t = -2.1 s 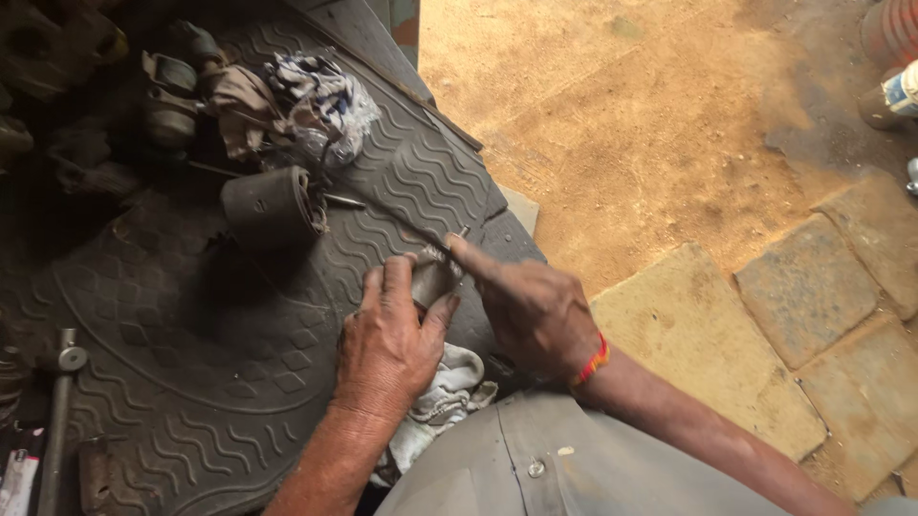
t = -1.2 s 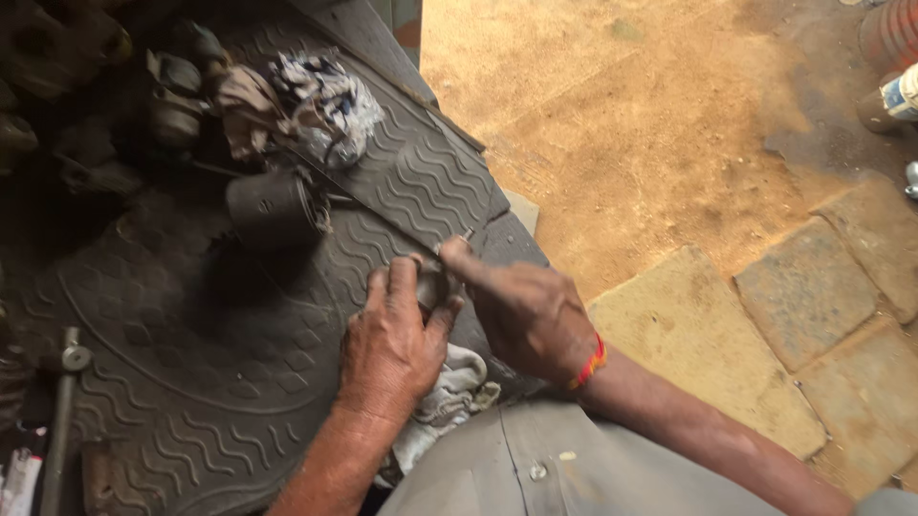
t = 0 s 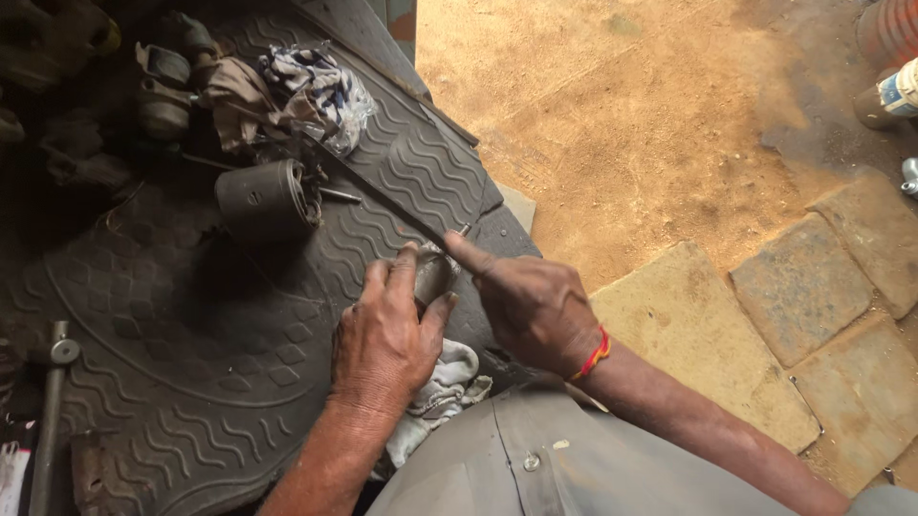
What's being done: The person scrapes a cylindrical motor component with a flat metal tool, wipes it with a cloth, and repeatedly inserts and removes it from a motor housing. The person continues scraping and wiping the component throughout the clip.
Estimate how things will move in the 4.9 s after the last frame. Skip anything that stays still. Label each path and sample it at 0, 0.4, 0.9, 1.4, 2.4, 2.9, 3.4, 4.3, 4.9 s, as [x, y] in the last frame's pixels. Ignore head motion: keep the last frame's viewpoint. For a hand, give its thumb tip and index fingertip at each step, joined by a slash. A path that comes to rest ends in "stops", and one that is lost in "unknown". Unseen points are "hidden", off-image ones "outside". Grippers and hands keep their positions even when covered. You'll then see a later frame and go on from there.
flat metal hacksaw blade: [404, 216] [419, 200] [423, 212] [403, 217] [446, 196] [465, 200] [531, 167] [525, 244] [463, 300]
left hand: [455, 301]/[411, 245] [453, 307]/[413, 244] [452, 305]/[414, 246] [453, 309]/[417, 245] [454, 309]/[413, 245] [453, 301]/[409, 253] [455, 297]/[403, 262] [470, 302]/[407, 278] [461, 310]/[395, 273]
right hand: [482, 285]/[451, 239] [490, 264]/[465, 220] [481, 272]/[455, 227] [481, 275]/[457, 229] [489, 266]/[470, 220] [503, 265]/[486, 216] [563, 271]/[561, 234] [560, 280]/[543, 245] [522, 326]/[489, 292]

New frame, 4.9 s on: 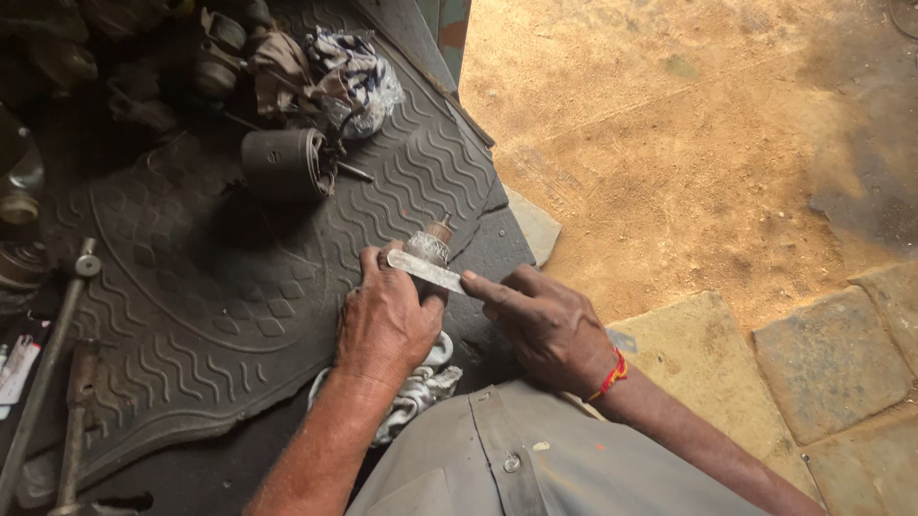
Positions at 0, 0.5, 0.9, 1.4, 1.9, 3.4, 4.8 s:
flat metal hacksaw blade: [445, 278] [438, 259] [428, 261] [421, 260] [461, 242] [422, 246] [459, 229]
left hand: [445, 291]/[394, 249] [449, 284]/[404, 277] [446, 281]/[400, 260] [448, 281]/[408, 265] [449, 279]/[400, 258] [450, 284]/[407, 251] [439, 283]/[392, 263]
right hand: [494, 311]/[468, 274] [482, 297]/[462, 261] [469, 287]/[449, 252] [465, 283]/[444, 248] [502, 282]/[485, 256] [468, 269]/[438, 229] [487, 261]/[471, 222]

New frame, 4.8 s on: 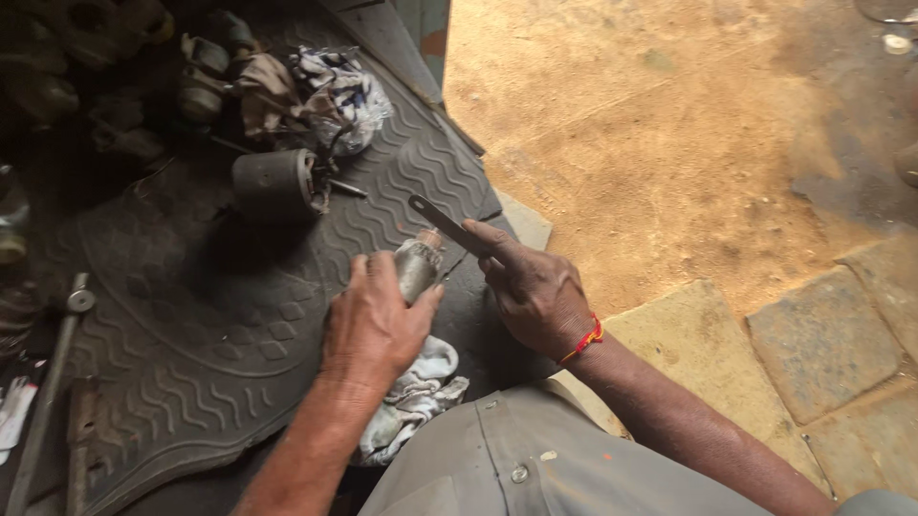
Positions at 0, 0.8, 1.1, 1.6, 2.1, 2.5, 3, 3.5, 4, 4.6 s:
flat metal hacksaw blade: [456, 234] [418, 234] [412, 242] [434, 234] [444, 225] [419, 240] [416, 236] [472, 227] [425, 247] [433, 238]
left hand: [438, 289]/[388, 272] [439, 291]/[389, 271] [442, 292]/[389, 273] [442, 289]/[391, 271] [443, 289]/[390, 267] [441, 289]/[395, 259] [442, 293]/[396, 260] [448, 298]/[391, 243] stops
right hand: [486, 265]/[468, 225] [463, 274]/[431, 234] [463, 275]/[436, 238] [474, 272]/[447, 239] [479, 260]/[459, 232] [465, 268]/[437, 238] [468, 265]/[438, 233] [497, 253]/[490, 232] [463, 274]/[433, 236] [464, 269]/[444, 227]

